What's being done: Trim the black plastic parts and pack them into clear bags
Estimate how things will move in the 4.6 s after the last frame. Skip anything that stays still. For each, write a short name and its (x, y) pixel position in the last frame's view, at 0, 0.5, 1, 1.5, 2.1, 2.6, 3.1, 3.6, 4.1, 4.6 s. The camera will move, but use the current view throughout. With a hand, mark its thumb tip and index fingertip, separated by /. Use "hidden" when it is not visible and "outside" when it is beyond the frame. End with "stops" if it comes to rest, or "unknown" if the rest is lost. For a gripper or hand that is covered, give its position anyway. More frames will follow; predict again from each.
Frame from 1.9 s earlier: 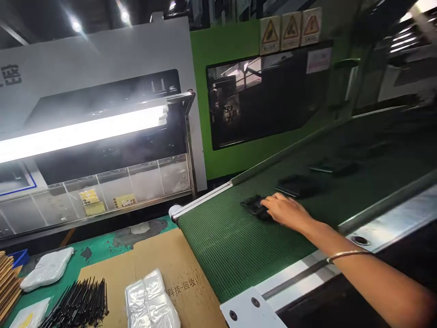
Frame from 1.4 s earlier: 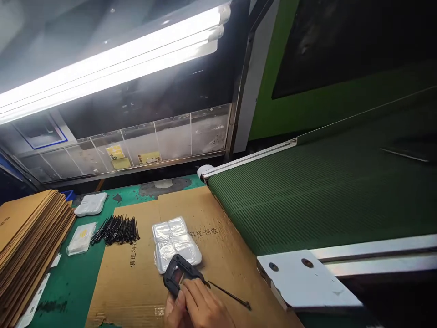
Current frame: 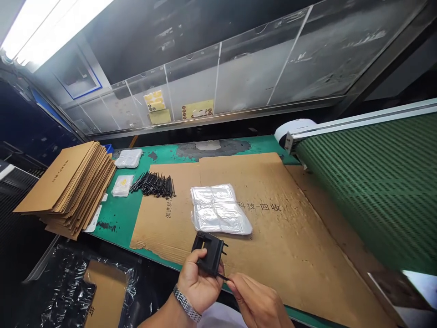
black plastic molded part: (208, 252) (217, 267) (217, 280) (219, 281) (225, 314) (224, 317) (220, 314) (227, 270) (214, 282) (209, 276)
thin black plastic rod: (225, 278) (232, 250) (231, 285) (236, 295) (243, 288) (241, 309) (248, 290) (237, 280) (228, 271) (232, 282)
left hand: (206, 250)/(208, 249) (213, 266)/(221, 266) (213, 274)/(220, 269) (219, 275)/(221, 265) (219, 295)/(231, 281) (217, 301)/(231, 285) (212, 290)/(228, 277) (209, 248)/(222, 250) (216, 263)/(216, 249) (207, 256)/(209, 246)
right hand: (232, 282)/(234, 299) (242, 262)/(246, 275) (240, 287)/(249, 310) (244, 296)/(255, 321) (252, 292)/(263, 317) (254, 312)/outside (258, 303)/(252, 317) (226, 292)/(229, 290) (236, 276)/(245, 297) (241, 287)/(248, 310)

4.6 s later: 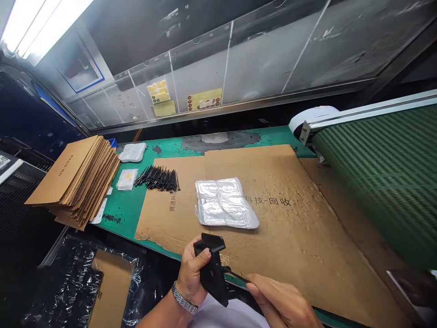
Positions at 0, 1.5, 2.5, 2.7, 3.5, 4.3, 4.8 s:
black plastic molded part: (214, 269) (208, 245) (222, 248) stops
thin black plastic rod: (238, 276) (258, 248) stops
clear plastic bag: hidden hidden hidden hidden hidden (221, 214) (209, 242)
left hand: (213, 249)/(214, 240) (208, 252)/(216, 257) (197, 249)/(195, 243) (198, 246)/(197, 241) (203, 222)/(205, 207) (210, 211)/(200, 195) (206, 217)/(212, 212)
right hand: (248, 282)/(254, 304) (214, 257)/(213, 241) (211, 215)/(211, 216) (211, 212)/(211, 215) (208, 209)/(212, 213) (209, 188)/(214, 196) (222, 229)/(227, 236)

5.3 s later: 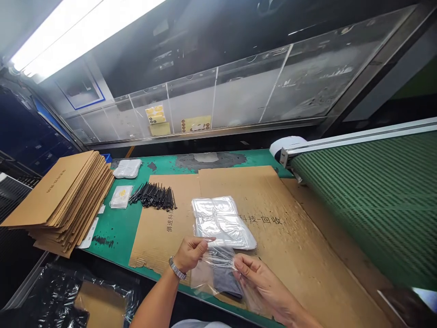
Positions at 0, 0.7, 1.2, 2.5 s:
black plastic molded part: (227, 279) (227, 279) (227, 279) (274, 285)
clear plastic bag: (220, 272) (221, 261) (205, 270) (195, 275)
left hand: (207, 242)/(215, 247) (205, 256)/(196, 255) (190, 265)/(195, 255) (183, 260)/(186, 265)
right hand: (233, 258)/(238, 273) (231, 254)/(237, 260) (207, 278)/(207, 275) (270, 308)/(268, 309)

